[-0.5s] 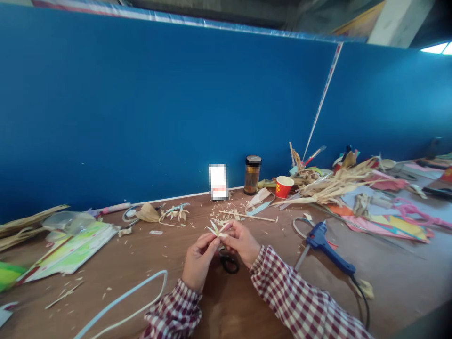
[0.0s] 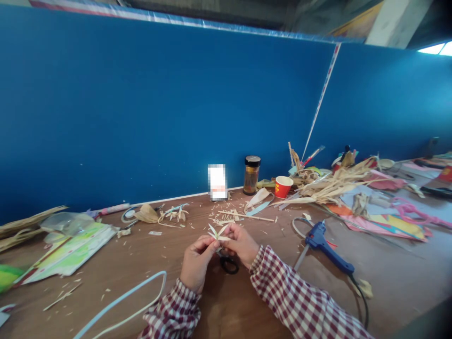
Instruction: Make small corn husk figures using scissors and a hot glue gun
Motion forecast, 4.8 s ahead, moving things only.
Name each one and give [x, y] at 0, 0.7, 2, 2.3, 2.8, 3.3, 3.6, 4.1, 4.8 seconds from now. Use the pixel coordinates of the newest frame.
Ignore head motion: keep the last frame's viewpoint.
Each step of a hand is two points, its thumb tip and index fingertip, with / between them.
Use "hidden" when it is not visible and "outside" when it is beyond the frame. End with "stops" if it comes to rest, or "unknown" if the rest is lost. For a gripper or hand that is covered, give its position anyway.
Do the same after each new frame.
right hand: [219, 239]/[228, 234] [219, 238]/[227, 233] [218, 243]/[225, 235] [219, 240]/[221, 236] [220, 238]/[220, 238] [221, 238]/[221, 239] [221, 237]/[221, 238] [221, 238]/[221, 238] [224, 230]/[220, 229]

